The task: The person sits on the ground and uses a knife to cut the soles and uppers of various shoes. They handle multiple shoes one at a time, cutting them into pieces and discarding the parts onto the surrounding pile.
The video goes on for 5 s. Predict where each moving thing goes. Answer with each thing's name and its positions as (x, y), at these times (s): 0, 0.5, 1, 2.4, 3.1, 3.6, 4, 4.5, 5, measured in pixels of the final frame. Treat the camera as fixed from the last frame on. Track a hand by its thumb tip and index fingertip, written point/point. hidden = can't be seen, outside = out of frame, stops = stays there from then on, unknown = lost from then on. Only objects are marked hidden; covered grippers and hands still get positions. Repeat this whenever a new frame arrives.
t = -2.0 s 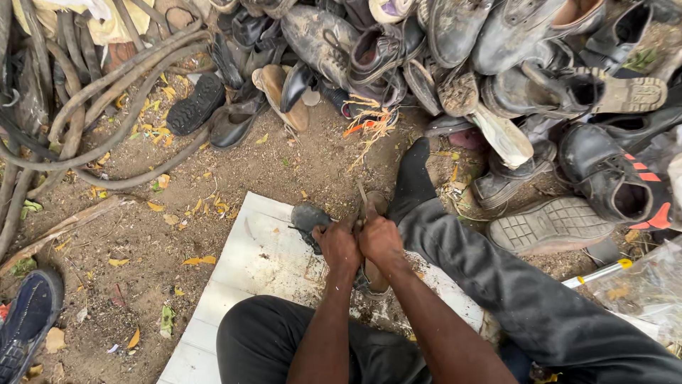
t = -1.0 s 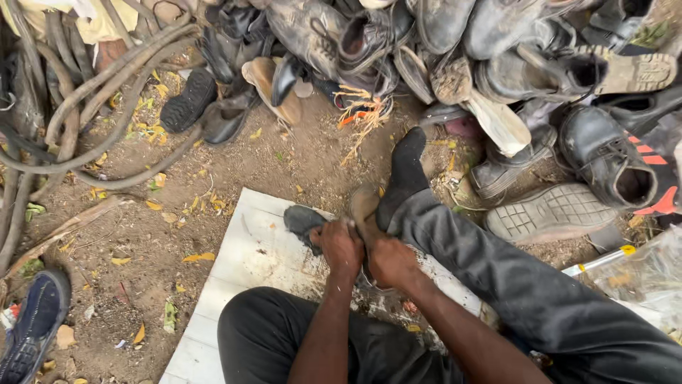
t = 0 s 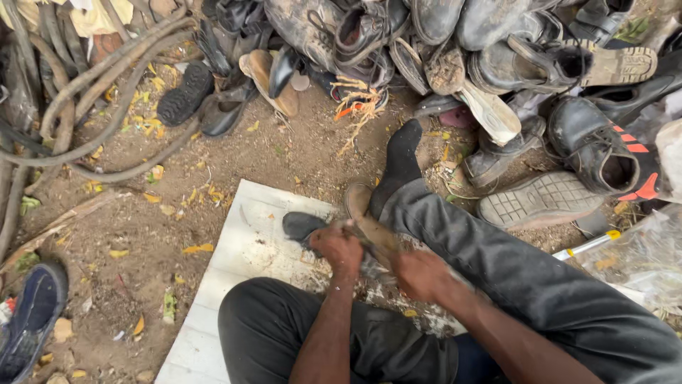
pink-handled knife: (375, 249) (378, 255) (373, 267) (385, 269) (379, 266) (412, 254) (475, 229) (524, 134) (385, 281)
dark grey shoe upper: (304, 228) (296, 250) (297, 254) (289, 270) hidden hidden hidden hidden hidden
brown shoe sole: (369, 222) (362, 225) (368, 232) (365, 221) (360, 226) (372, 224) (18, 169) hidden hidden
pale green and white sneaker: (491, 113) (491, 113) (491, 113) (491, 113) (491, 113) (491, 113) (491, 113) (481, 115) (336, 252)
left hand: (343, 220)/(338, 223) (356, 241)/(341, 240) (352, 254)/(351, 252) (361, 235)/(350, 224) (583, 252)/(564, 219) (367, 242)/(361, 250) (116, 208)/(131, 197) (331, 219)/(331, 217) (337, 252)/(323, 230)
right hand: (397, 273)/(393, 264) (385, 264)/(382, 255) (398, 292)/(384, 267) (397, 288)/(394, 280) (386, 288)/(393, 292) (417, 279)/(416, 258) (464, 243)/(474, 230) (489, 132)/(497, 143) (361, 282)/(360, 286)

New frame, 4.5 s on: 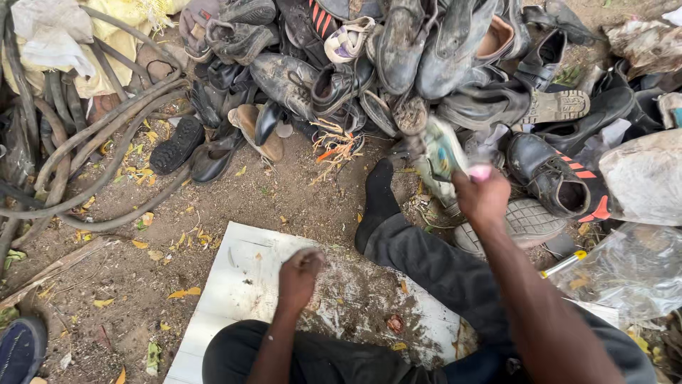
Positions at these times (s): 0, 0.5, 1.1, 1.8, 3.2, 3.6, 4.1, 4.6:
pink-handled knife: (480, 172) (372, 324) (399, 314) (404, 335) (411, 324) stops
pale green and white sneaker: (443, 158) (324, 294) (325, 272) (340, 267) (352, 251) (352, 238) (346, 257) (409, 292)
white lattice shoe sole: hidden hidden hidden hidden (320, 235) (326, 224) (309, 232) (277, 228)
left hand: (318, 260)/(318, 258) (326, 292)/(311, 271) (319, 296)/(311, 286) (324, 270)/(319, 270) (297, 211)/(311, 214) (334, 217)/(325, 214) (298, 224)/(302, 227) (240, 214)/(247, 214)
right hand: (451, 172)/(460, 181) (350, 319)/(349, 324) (400, 326)/(403, 343) (395, 327)/(406, 334) (363, 283)/(362, 291) (369, 268)/(373, 254) (365, 279)/(367, 265) (438, 328)/(434, 298)

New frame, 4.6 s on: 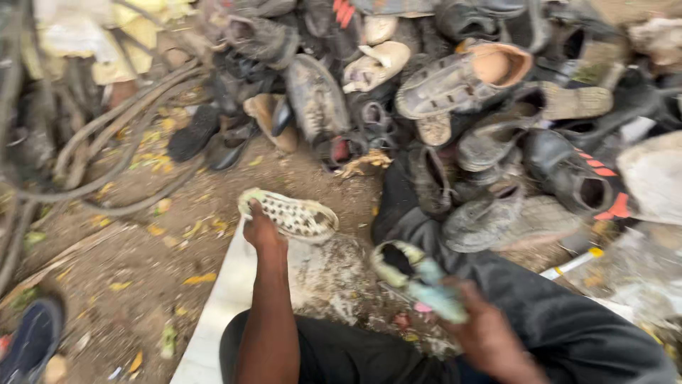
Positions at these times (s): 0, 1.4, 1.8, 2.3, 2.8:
pink-handled knife: (422, 307) (398, 299) (402, 293) (415, 299) (431, 292)
dusty grey lace-up shoe: (318, 103) (318, 108) (300, 208) (311, 232) (341, 265)
left hand: (252, 200)/(259, 201) (350, 169)/(326, 156) (295, 252)/(282, 241) (324, 273)/(312, 267) (323, 302)/(323, 299)
right hand: (449, 317)/(445, 288) (412, 320)/(418, 311) (416, 310)/(417, 303) (427, 318)/(425, 314) (435, 308)/(436, 313)

